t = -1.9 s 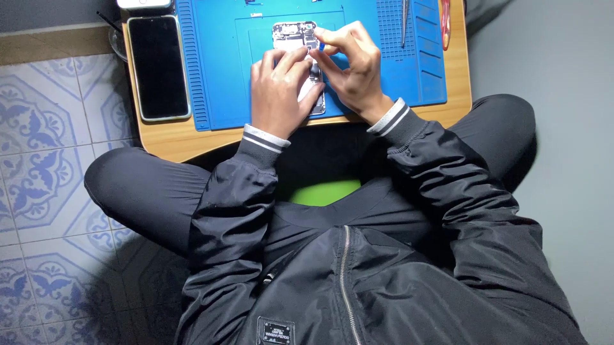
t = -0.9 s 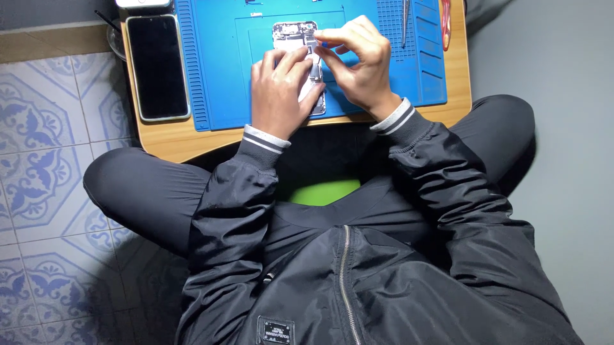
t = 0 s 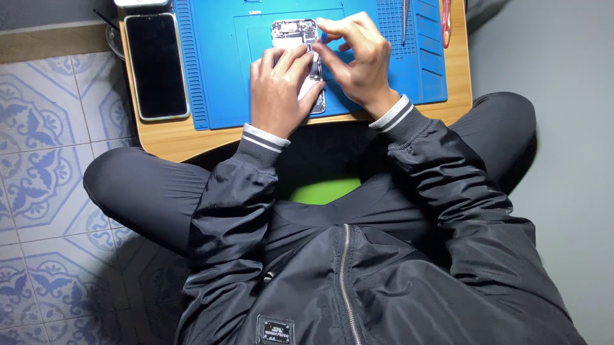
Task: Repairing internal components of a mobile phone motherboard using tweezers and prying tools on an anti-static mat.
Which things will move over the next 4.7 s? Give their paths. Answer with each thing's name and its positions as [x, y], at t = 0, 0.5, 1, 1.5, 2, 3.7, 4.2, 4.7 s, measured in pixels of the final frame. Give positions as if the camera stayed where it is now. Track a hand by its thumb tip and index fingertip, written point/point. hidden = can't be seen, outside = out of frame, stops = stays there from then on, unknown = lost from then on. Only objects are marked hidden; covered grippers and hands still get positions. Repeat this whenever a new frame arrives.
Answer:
blue precision screwdriver: [322, 35] [354, 14] [353, 17] [353, 17] [352, 18] hidden outside outside
metal tweezers: [405, 16] [405, 16] [405, 16] [405, 16] [405, 16] [405, 16] [405, 16] outside
left hand: [322, 82]/[312, 54] [322, 83]/[314, 59] [321, 82]/[314, 62] [323, 83]/[312, 56] [321, 82]/[312, 57] [319, 90]/[304, 67] [321, 85]/[312, 57] [305, 82]/[305, 71]
right hand: [314, 42]/[319, 24] [348, 14]/outside [349, 19]/outside stops

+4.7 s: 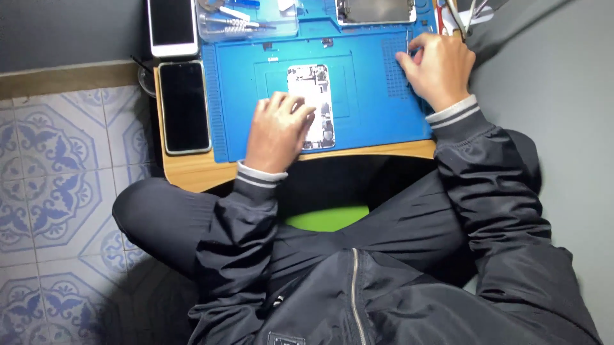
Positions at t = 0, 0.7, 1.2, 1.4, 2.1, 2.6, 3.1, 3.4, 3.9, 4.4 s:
metal tweezers: [409, 46] [394, 60] [391, 59] [391, 60] [375, 62] [375, 59] [336, 91] stops
left hand: [311, 121]/[311, 111] [293, 138]/[291, 136] [329, 128]/[322, 127] [339, 120]/[334, 119] [310, 122]/[295, 79] [298, 122]/[296, 87] [314, 100]/[311, 88] [309, 96]/[307, 90] [305, 95]/[304, 88] [304, 96]/[309, 87]
right hand: [400, 53]/[412, 49] [397, 66]/[397, 49] [394, 66]/[395, 63] [394, 67]/[395, 64] [374, 62]/[376, 60] [375, 59]/[376, 58] [338, 92]/[336, 91] stops

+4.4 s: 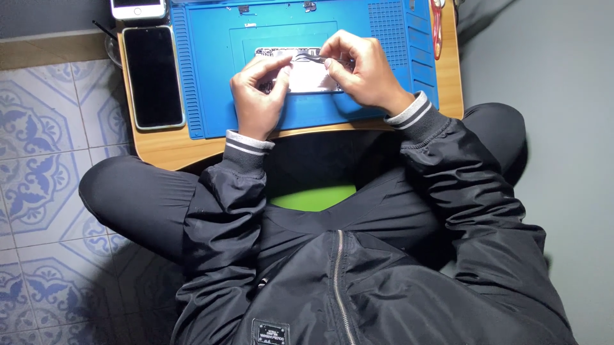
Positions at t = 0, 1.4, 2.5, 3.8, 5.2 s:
left hand: [288, 66]/[294, 56] [290, 69]/[296, 63] [289, 67]/[293, 63] [289, 66]/[291, 60] [265, 64]/[264, 59]

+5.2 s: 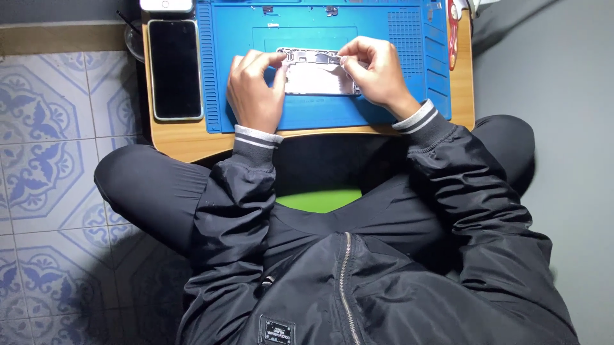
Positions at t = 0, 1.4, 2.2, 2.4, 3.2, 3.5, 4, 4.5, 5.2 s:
metal tweezers: [342, 58] [335, 64] [335, 64] [338, 61] [337, 64] [337, 63] [338, 63] [340, 62] [375, 23]
left hand: [285, 64]/[284, 59] [306, 65]/[307, 62] [305, 64]/[305, 56] [306, 64]/[306, 57] [309, 67]/[309, 59] [309, 67]/[308, 60] [310, 68]/[308, 60] [305, 67]/[307, 61] [311, 83]/[299, 61]
right hand: [344, 58]/[339, 60] [343, 66]/[339, 65] [337, 66]/[336, 64] [340, 63]/[339, 59] [339, 64]/[336, 63] [339, 64]/[336, 62] [340, 64]/[337, 63] [341, 63]/[338, 63] [373, 23]/[373, 20]

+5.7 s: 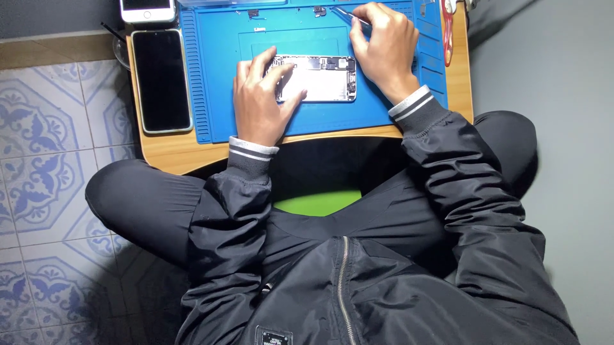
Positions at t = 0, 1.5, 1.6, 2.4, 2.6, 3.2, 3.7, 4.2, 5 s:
metal tweezers: [361, 19] [311, 61] [311, 61] [312, 61] [311, 60] [310, 62] stops
left hand: [303, 90]/[290, 67] [291, 82]/[284, 75] [291, 80]/[284, 75] [288, 84]/[283, 82] [287, 85]/[283, 86] [287, 84]/[280, 78] stops
right hand: [355, 18]/[356, 16] [315, 62]/[316, 62] [315, 62]/[315, 62] [316, 62]/[316, 60] [315, 62]/[316, 60] [314, 62]/[314, 61] [308, 62]/[309, 61] stops

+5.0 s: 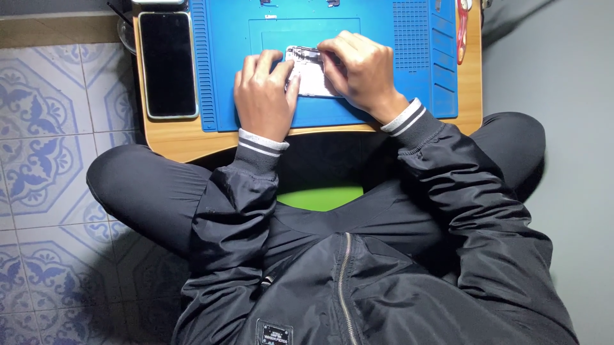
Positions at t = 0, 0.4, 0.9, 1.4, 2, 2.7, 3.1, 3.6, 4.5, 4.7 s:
metal tweezers: [318, 51] [317, 50] [318, 50] [317, 52] [318, 54] [346, 15] [396, 8] [390, 12] [395, 2] [389, 7]
right hand: [322, 52]/[323, 50] [322, 52]/[323, 51] [322, 52]/[322, 51] [322, 53]/[323, 51] [322, 52]/[323, 52] [357, 31]/[347, 21] [402, 6]/outside [380, 11]/[383, 15] [376, 1]/[376, 5] [372, 5]/[373, 7]

